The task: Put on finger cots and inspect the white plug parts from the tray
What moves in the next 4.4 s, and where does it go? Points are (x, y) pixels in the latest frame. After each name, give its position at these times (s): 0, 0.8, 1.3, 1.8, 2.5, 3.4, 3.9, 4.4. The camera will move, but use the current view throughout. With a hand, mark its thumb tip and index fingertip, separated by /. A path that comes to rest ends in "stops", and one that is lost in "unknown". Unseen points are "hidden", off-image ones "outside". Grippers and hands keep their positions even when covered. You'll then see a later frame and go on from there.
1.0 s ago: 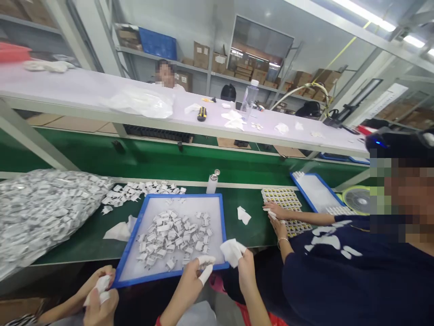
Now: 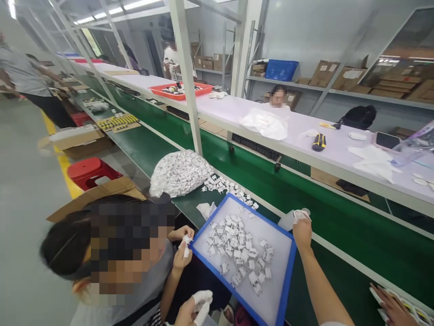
white wiping cloth: (300, 216) (299, 215) (299, 216) (309, 213) (303, 215) (301, 216) (300, 215) hidden
left hand: (196, 233)/(198, 237) (199, 300)/(200, 296) (203, 307)/(205, 302) (203, 306)/(204, 300) (202, 287)/(204, 283) (211, 284)/(207, 283) (208, 290)/(204, 286) (207, 283)/(206, 279)
right hand: (295, 221)/(292, 218) (297, 223)/(298, 223) (299, 222)/(297, 217) (315, 210)/(313, 208) (305, 222)/(302, 222) stops

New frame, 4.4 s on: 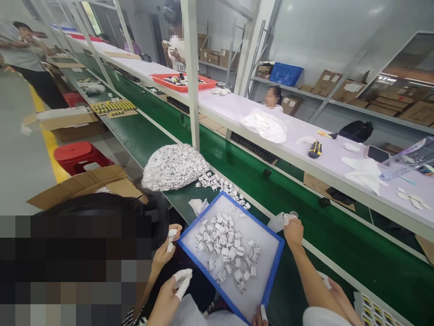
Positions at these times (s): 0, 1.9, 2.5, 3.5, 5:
white wiping cloth: hidden hidden (261, 323) (235, 295) (226, 273)
left hand: (191, 278)/(190, 274) (172, 242)/(178, 246) (209, 292)/(212, 267) (237, 299)/(235, 286) unknown

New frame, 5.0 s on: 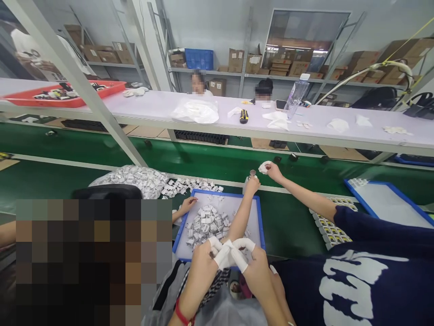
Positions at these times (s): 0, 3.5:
white wiping cloth: (229, 254) (253, 179)
right hand: (261, 169)/(261, 166) (254, 179)/(253, 180)

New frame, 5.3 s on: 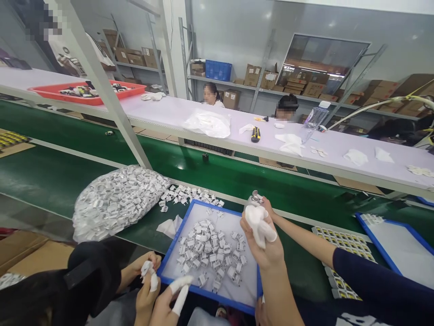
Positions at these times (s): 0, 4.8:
white wiping cloth: (256, 222) (261, 198)
right hand: (256, 222)/(256, 215) (258, 199)/(258, 200)

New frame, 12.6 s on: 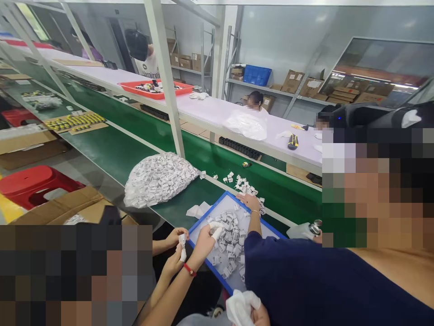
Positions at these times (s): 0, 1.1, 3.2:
left hand: (227, 227)/(225, 231) (241, 211)/(243, 208) (236, 250)/(230, 252)
right hand: (260, 263)/(255, 269) (258, 204)/(261, 203) unknown

